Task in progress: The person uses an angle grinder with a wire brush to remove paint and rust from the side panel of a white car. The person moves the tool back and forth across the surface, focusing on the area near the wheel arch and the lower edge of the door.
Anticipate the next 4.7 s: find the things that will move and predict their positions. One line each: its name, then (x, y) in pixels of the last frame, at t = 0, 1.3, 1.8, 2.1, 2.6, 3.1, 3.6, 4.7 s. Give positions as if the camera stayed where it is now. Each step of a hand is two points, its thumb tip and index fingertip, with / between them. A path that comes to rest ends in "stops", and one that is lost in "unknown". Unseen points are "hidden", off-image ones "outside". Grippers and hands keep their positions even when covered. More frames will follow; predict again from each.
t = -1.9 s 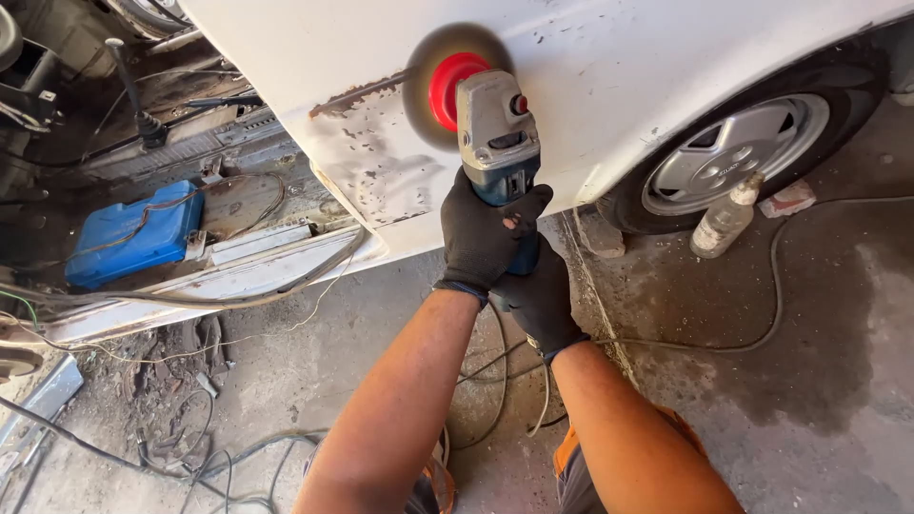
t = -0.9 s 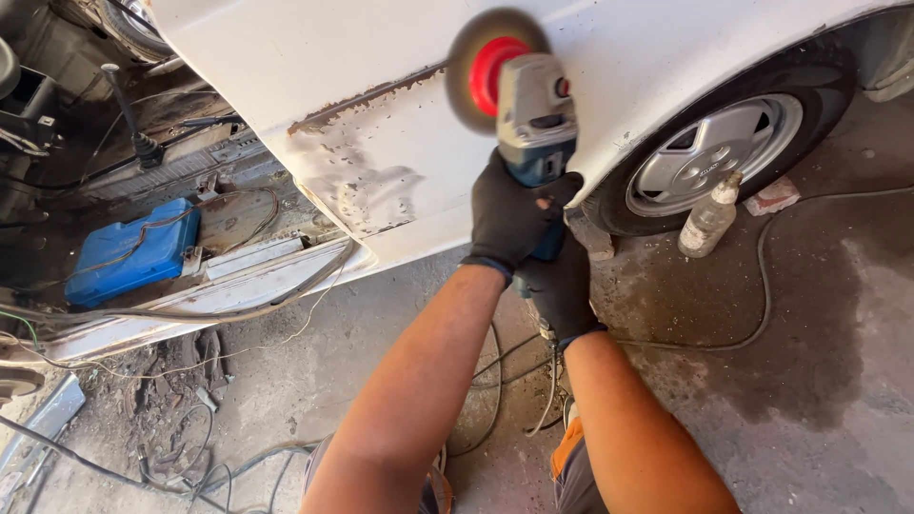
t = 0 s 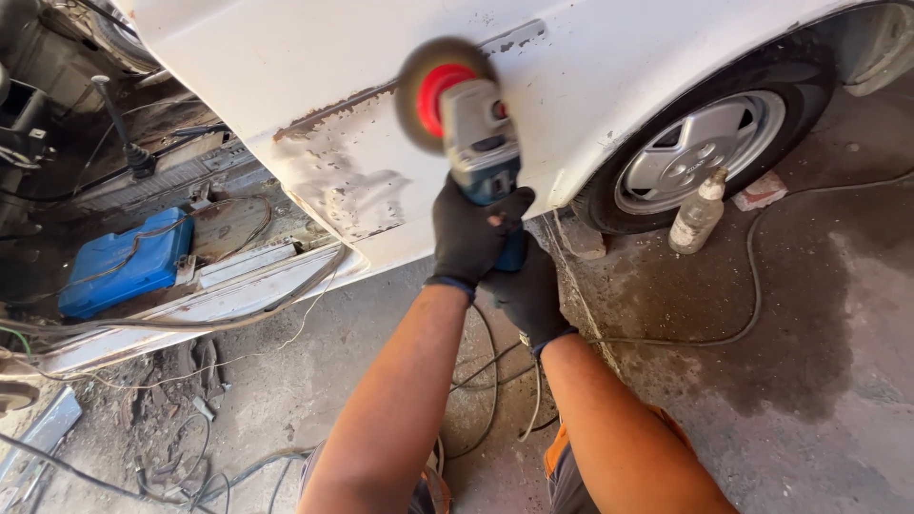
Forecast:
angle grinder with red wire brush: (483, 144) (568, 123) (498, 149) (491, 151) (563, 130) (569, 131) (506, 158) (548, 140)
left hand: (539, 189)/(491, 172) (595, 185)/(551, 159) (551, 205)/(501, 184) (550, 203)/(498, 181) (596, 189)/(550, 166) (599, 189)/(555, 168) (552, 206)/(504, 188) (582, 196)/(538, 172)
right hand: (487, 277)/(498, 251) (516, 274)/(523, 259) (481, 296)/(492, 266) (480, 292)/(495, 252) (525, 268)/(530, 251) (521, 272)/(527, 247) (489, 294)/(495, 259) (498, 286)/(504, 254)

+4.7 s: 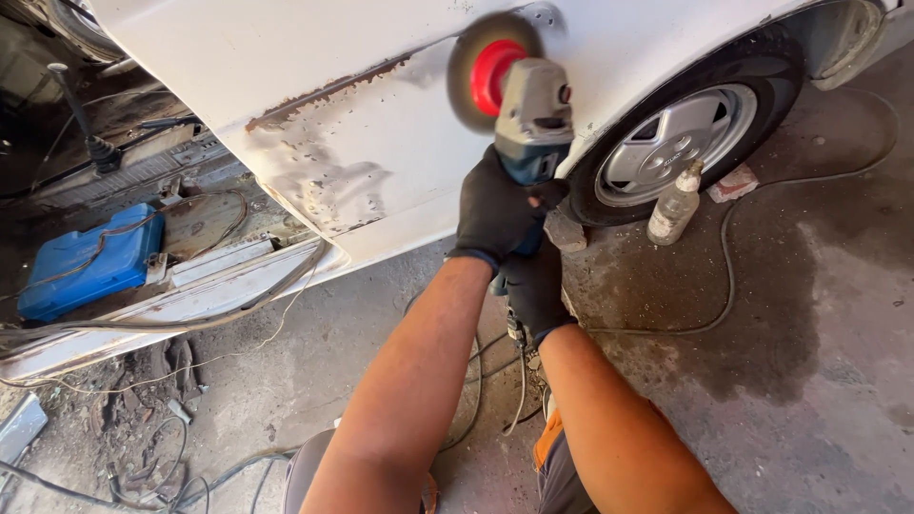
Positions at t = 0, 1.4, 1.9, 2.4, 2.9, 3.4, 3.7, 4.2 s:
angle grinder with red wire brush: (534, 126) (496, 158) (506, 169) (509, 168) (524, 171) (512, 165) (526, 160) (513, 165)
left hand: (570, 181)/(525, 158) (534, 207)/(489, 187) (531, 218)/(491, 201) (531, 222)/(494, 202) (544, 227)/(505, 205) (529, 220)/(495, 201) (540, 215)/(505, 197) (531, 220)/(497, 199)
right hand: (486, 274)/(490, 242) (453, 282)/(467, 249) (450, 286)/(464, 252) (451, 290)/(465, 255) (450, 292)/(464, 255) (449, 292)/(463, 255) (451, 286)/(465, 250) (448, 296)/(461, 257)

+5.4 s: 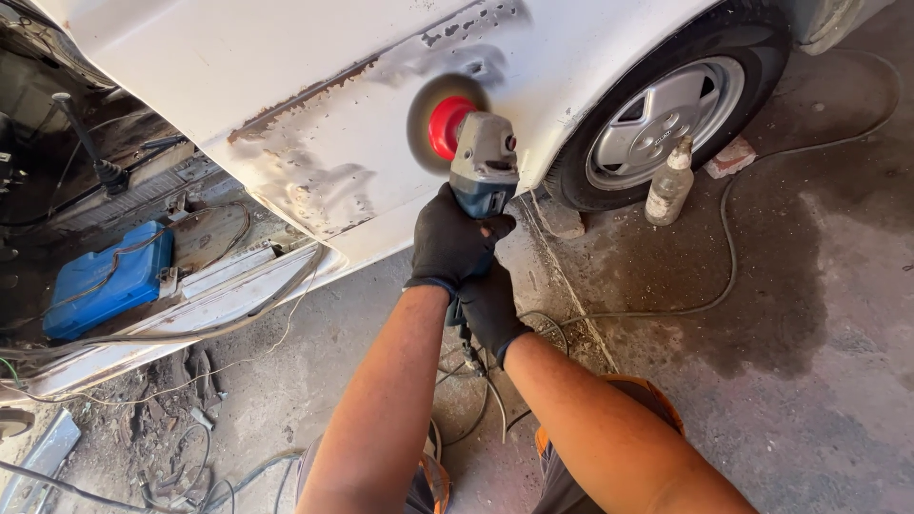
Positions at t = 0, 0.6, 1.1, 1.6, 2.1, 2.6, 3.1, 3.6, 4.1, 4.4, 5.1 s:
angle grinder with red wire brush: (484, 166) (510, 148) (416, 181) (488, 172) (423, 217) (401, 206) (399, 200) (381, 211) (378, 229) (410, 211) (348, 264)
left hand: (513, 218)/(473, 201) (537, 203)/(499, 176) (473, 214)/(439, 205) (517, 220)/(481, 209) (471, 244)/(437, 239) (436, 235)/(406, 228) (428, 238)/(399, 233) (404, 232)/(388, 234) (410, 244)/(389, 242) (428, 249)/(398, 238) (377, 281)/(367, 266)
right hand: (435, 301)/(445, 260) (449, 283)/(459, 243) (434, 293)/(447, 256) (455, 277)/(466, 249) (445, 276)/(466, 265) (423, 269)/(439, 241) (424, 264)/(438, 245) (404, 271)/(422, 251) (414, 280)/(420, 264) (424, 268)/(433, 257) (383, 311)/(398, 274)

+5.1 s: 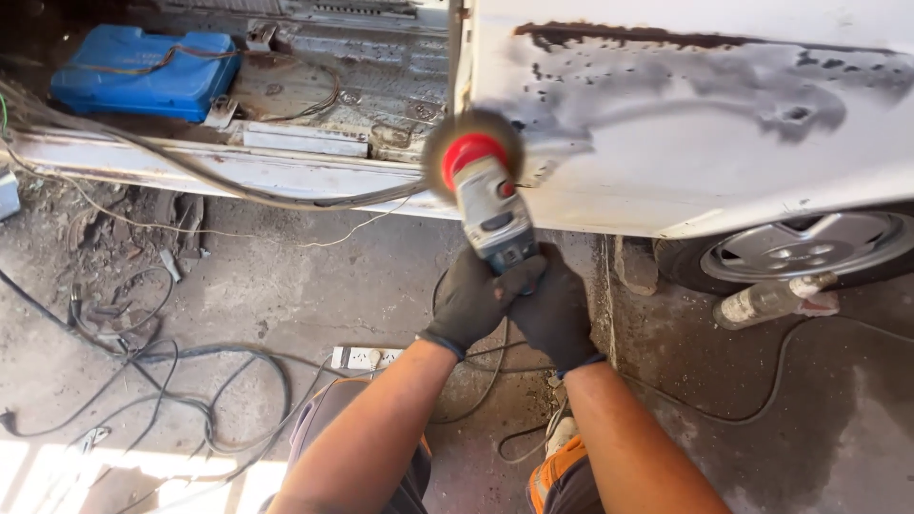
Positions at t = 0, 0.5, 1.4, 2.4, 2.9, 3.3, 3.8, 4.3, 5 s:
angle grinder with red wire brush: (496, 220) (508, 188) (475, 165) (494, 165) (472, 174) (459, 171) (462, 163) (483, 163) (497, 156)
left hand: (547, 264)/(516, 233) (579, 255)/(529, 208) (551, 247)/(513, 197) (551, 242)/(512, 192) (550, 251)/(508, 196) (535, 248)/(492, 193) (530, 244)/(486, 188) (541, 236)/(493, 181) (541, 239)/(490, 183)
right hand: (498, 286)/(527, 254) (496, 267)/(533, 223) (471, 254)/(511, 200) (477, 247)/(526, 198) (476, 255)/(510, 200) (464, 254)/(501, 199) (456, 250)/(499, 197) (469, 245)/(516, 197) (480, 240)/(503, 207)

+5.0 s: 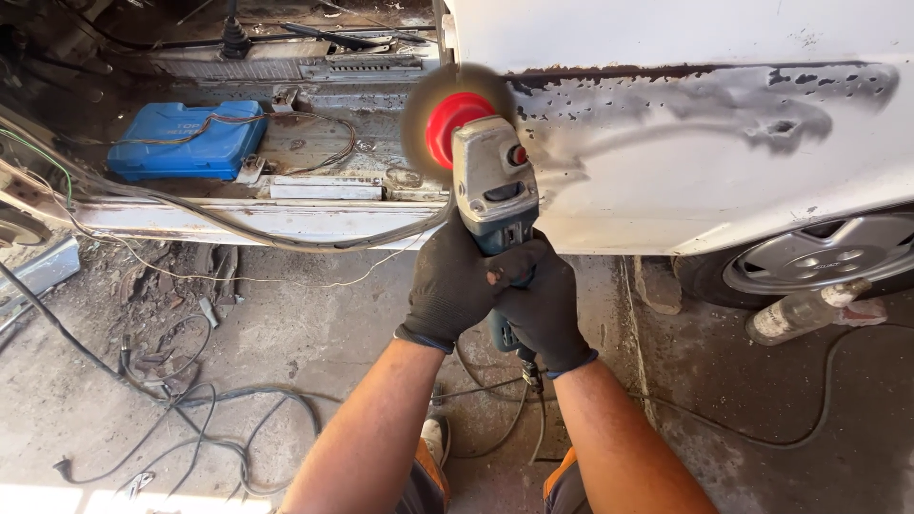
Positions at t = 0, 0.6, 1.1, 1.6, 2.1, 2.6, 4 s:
angle grinder with red wire brush: (496, 191) (473, 190) (496, 188) (454, 201) (466, 246) (510, 236) (553, 273)
left hand: (542, 267)/(490, 216) (521, 264)/(472, 224) (526, 270)/(483, 217) (506, 277)/(472, 230) (516, 303)/(480, 260) (549, 288)/(512, 249) (592, 332)/(569, 275)
right hand: (487, 271)/(507, 237) (473, 270)/(492, 232) (490, 268)/(510, 231) (452, 283)/(480, 235) (467, 314)/(498, 267) (487, 293)/(545, 257) (545, 325)/(572, 300)

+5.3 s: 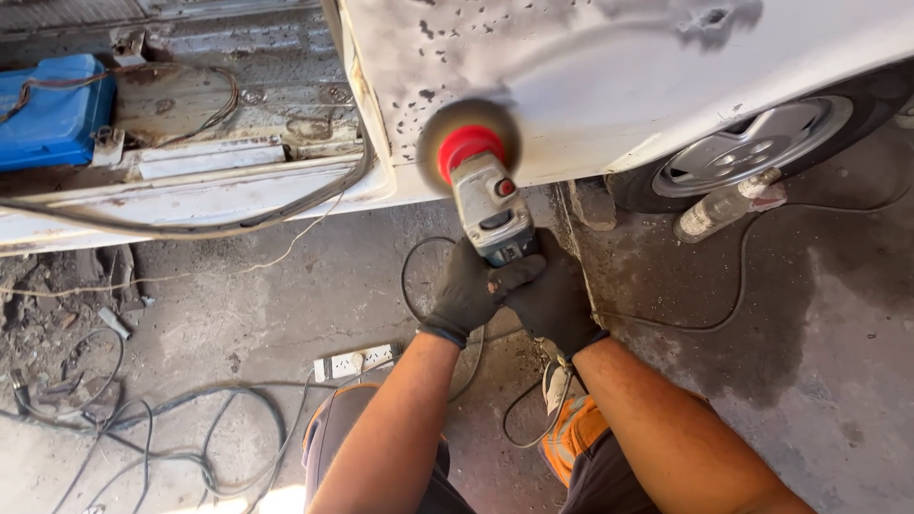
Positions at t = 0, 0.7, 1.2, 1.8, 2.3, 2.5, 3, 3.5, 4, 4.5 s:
angle grinder with red wire brush: (493, 218) (503, 222) (494, 225) (478, 227) (430, 228) (404, 223) (395, 229) (397, 230) (403, 235) (405, 235)
left hand: (546, 289)/(520, 232) (540, 271)/(512, 224) (539, 270)/(509, 232) (514, 268)/(489, 233) (470, 267)/(438, 235) (449, 257)/(411, 243) (427, 254)/(398, 251) (423, 252)/(394, 245) (429, 263)/(401, 258) (431, 265)/(404, 255)
right hand: (498, 280)/(518, 244) (502, 278)/(523, 248) (487, 284)/(509, 261) (482, 281)/(504, 254) (448, 276)/(449, 243) (420, 274)/(422, 241) (396, 272)/(401, 240) (399, 272)/(404, 241) stops

